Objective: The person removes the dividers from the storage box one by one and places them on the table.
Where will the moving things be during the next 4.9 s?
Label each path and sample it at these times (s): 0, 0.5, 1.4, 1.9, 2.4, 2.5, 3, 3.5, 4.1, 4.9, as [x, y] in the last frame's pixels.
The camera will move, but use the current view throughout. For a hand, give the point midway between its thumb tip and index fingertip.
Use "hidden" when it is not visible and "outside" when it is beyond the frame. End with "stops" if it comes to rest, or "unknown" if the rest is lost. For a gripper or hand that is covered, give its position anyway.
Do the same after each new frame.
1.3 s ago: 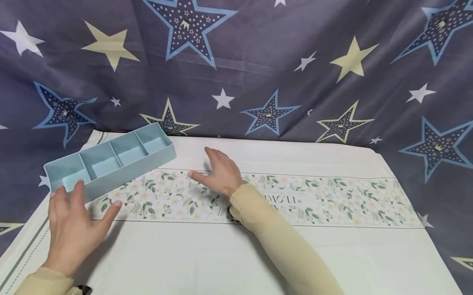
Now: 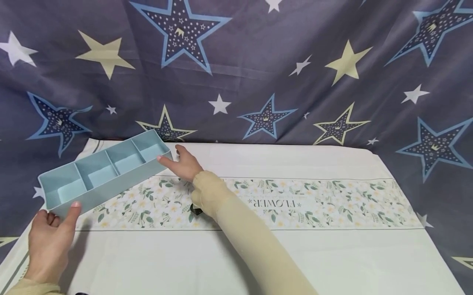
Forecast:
light blue storage box: [108, 172] [107, 172] [109, 174] [114, 174] [118, 174] [120, 175] [128, 174] [137, 174] [150, 172] [159, 170]
light blue plastic divider: [138, 152] [137, 151] [140, 154] [144, 155] [150, 157] [151, 156] [159, 158] [168, 158] [180, 157] [188, 158]
left hand: [67, 203] [60, 201] [47, 201] [52, 200] [60, 198] [61, 198] [69, 195] [79, 192] [93, 187] [102, 183]
right hand: [164, 150] [155, 150] [160, 153] [164, 155] [169, 156] [171, 156] [177, 158] [186, 160] [196, 160] [204, 162]

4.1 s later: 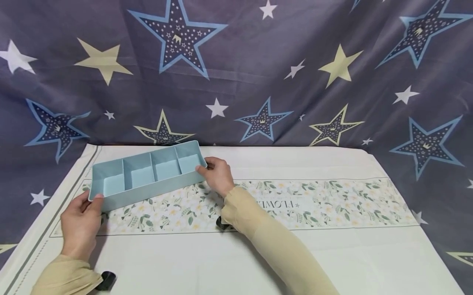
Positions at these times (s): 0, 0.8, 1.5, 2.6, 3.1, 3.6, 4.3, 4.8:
light blue storage box: [149, 175] [158, 174] [164, 173] [175, 173] [181, 172] [187, 172] [195, 171] [200, 171]
light blue plastic divider: [178, 161] [186, 161] [193, 162] [203, 163] [208, 163] [214, 162] [222, 163] [226, 162]
left hand: [92, 192] [101, 188] [108, 185] [120, 182] [126, 181] [133, 179] [141, 177] [147, 176]
right hand: [195, 163] [202, 164] [209, 167] [218, 169] [223, 169] [229, 169] [237, 169] [242, 170]

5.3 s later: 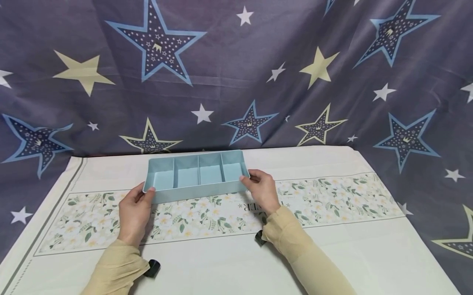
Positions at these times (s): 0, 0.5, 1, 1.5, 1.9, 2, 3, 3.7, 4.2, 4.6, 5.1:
light blue storage box: [197, 176] [204, 175] [210, 175] [215, 175] [218, 174] [218, 174] [225, 174] stops
light blue plastic divider: [222, 167] [228, 167] [234, 167] [239, 167] [243, 167] [243, 167] [249, 167] stops
left hand: [143, 183] [151, 182] [158, 181] [164, 180] [168, 179] [168, 179] [176, 178] stops
right hand: [238, 173] [244, 174] [250, 174] [254, 174] [257, 174] [258, 174] [265, 175] [266, 174] [266, 173] [268, 169] [267, 169]

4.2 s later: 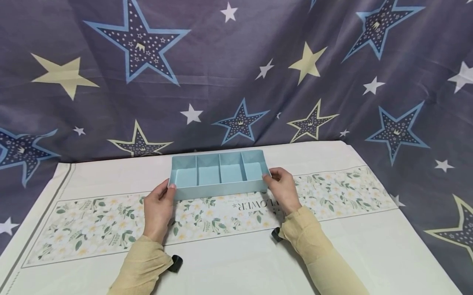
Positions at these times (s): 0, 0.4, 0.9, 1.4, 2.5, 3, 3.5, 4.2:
right hand: [260, 172] [261, 168] [260, 168] [255, 163] [247, 158] [243, 159] [237, 164] [235, 167]

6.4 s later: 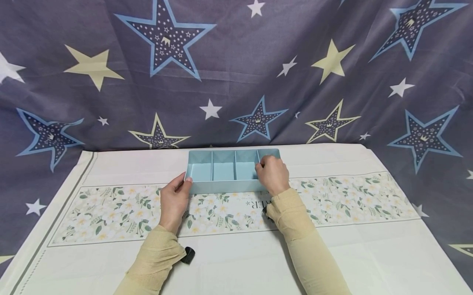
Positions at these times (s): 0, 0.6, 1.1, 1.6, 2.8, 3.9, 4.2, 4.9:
light blue plastic divider: [259, 164] [260, 163] [260, 162] [260, 161] [260, 156] [257, 153] [254, 153] [248, 158]
right hand: [254, 167] [254, 164] [255, 163] [255, 162] [257, 157] [256, 153] [253, 152] [249, 155]

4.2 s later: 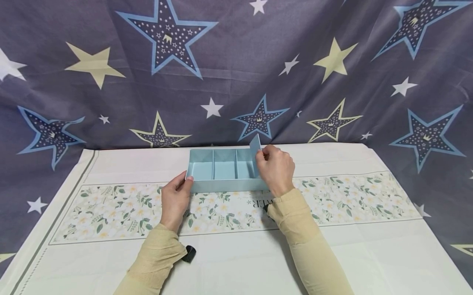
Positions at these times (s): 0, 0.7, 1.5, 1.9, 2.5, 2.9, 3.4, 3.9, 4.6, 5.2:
light blue plastic divider: [256, 152] [249, 157] [242, 165] [233, 172] [226, 180] [223, 187] [213, 199] [210, 206] [205, 209] [205, 210]
right hand: [255, 151] [250, 154] [244, 162] [233, 170] [228, 177] [223, 181] [215, 191] [210, 199] [204, 203] [202, 205]

